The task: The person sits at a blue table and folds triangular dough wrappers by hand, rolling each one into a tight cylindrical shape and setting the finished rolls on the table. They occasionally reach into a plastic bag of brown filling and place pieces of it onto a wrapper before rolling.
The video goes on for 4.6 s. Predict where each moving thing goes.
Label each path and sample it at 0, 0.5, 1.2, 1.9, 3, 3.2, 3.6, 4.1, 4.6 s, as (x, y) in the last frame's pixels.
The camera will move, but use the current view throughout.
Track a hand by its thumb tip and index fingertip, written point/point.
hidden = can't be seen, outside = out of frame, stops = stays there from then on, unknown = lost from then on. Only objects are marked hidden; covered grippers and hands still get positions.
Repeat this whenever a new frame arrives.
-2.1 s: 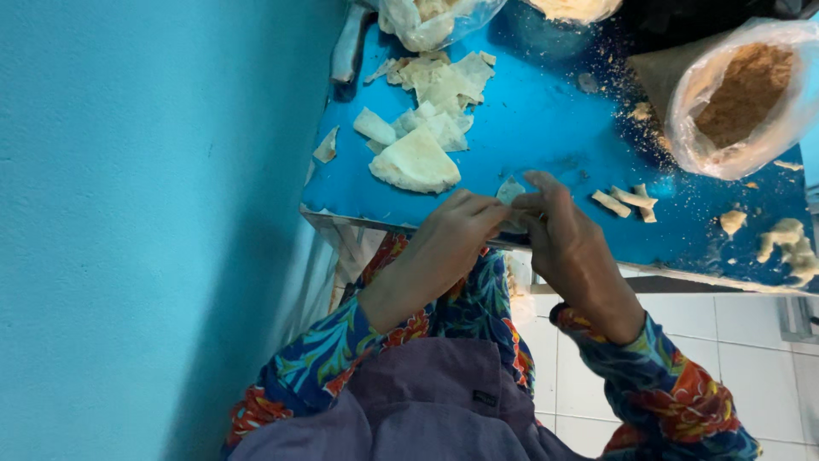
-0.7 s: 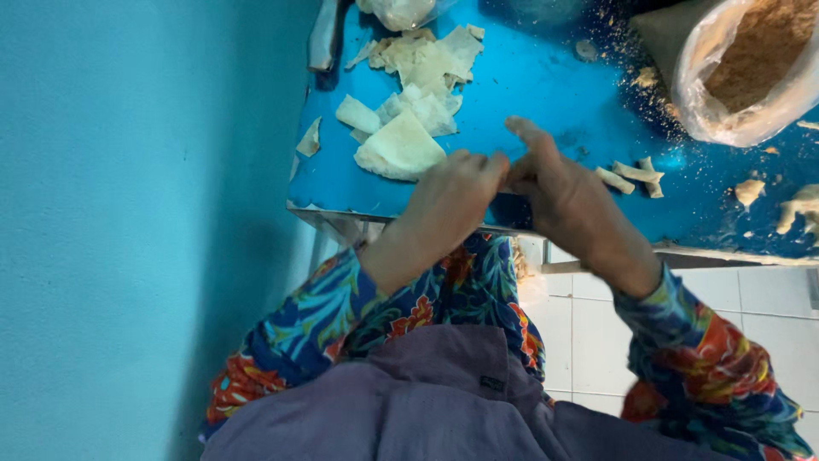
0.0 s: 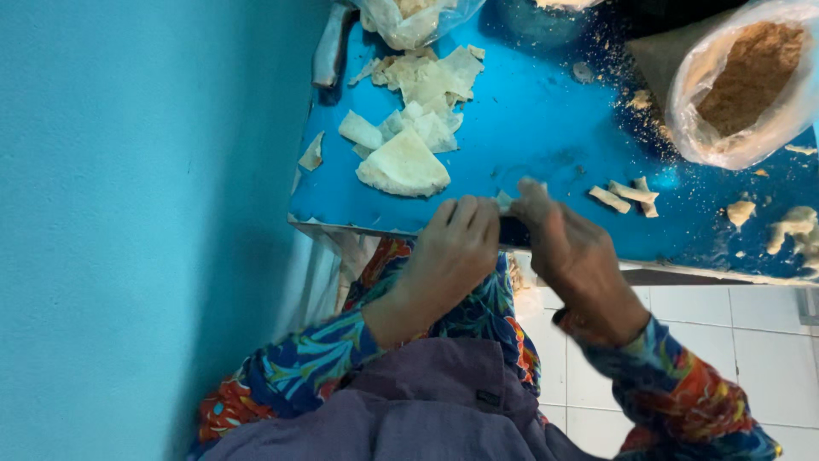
dough wrapper (rolled): (504, 204) (497, 186) (593, 180) stops
triangular dough wrapper: (403, 165) (410, 165) (419, 165) (500, 205) (503, 220) stops
left hand: (481, 229)/(479, 211) (435, 187)/(421, 138) (403, 155)/(390, 115) (488, 252)/(492, 230) (480, 254)/(486, 227) (480, 251)/(485, 226) (483, 249)/(487, 226) (482, 249)/(486, 228) (485, 250)/(487, 233)
right hand: (537, 229)/(525, 187) (518, 191)/(519, 136) (432, 151)/(448, 93) (714, 240)/(720, 201) (591, 241)/(544, 209) (535, 215)/(491, 191) (547, 206)/(505, 183) (546, 242)/(497, 204) (549, 223)/(525, 200)

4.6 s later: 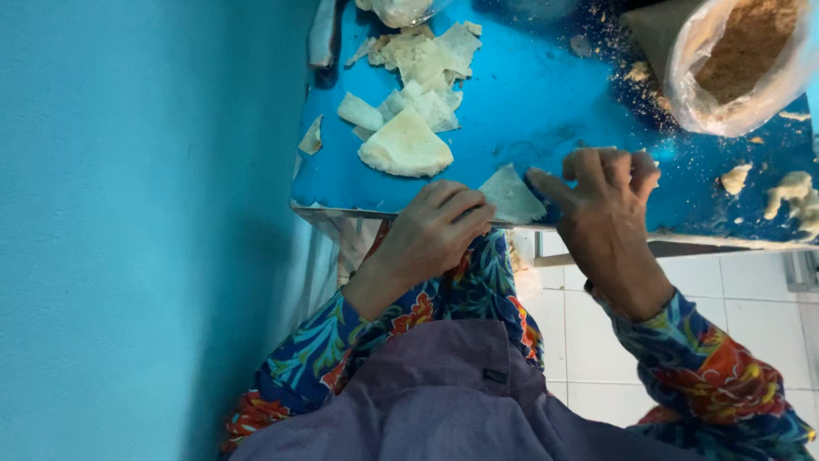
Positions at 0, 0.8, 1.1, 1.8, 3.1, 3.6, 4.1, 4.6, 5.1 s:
left hand: (489, 228)/(491, 211) (488, 204)/(493, 190) (476, 205)/(486, 189) (479, 198)/(485, 189) (489, 220)/(499, 210) (490, 204)/(496, 191) (489, 202)/(498, 189) (495, 187)/(500, 184) (491, 193)/(493, 181)
right hand: (552, 198)/(528, 176) (683, 41)/(717, 11) (686, 24)/outside (504, 203)/(513, 176) (526, 207)/(530, 162) (520, 197)/(521, 138) (526, 206)/(526, 161) (526, 191)/(525, 133) (529, 188)/(525, 140)

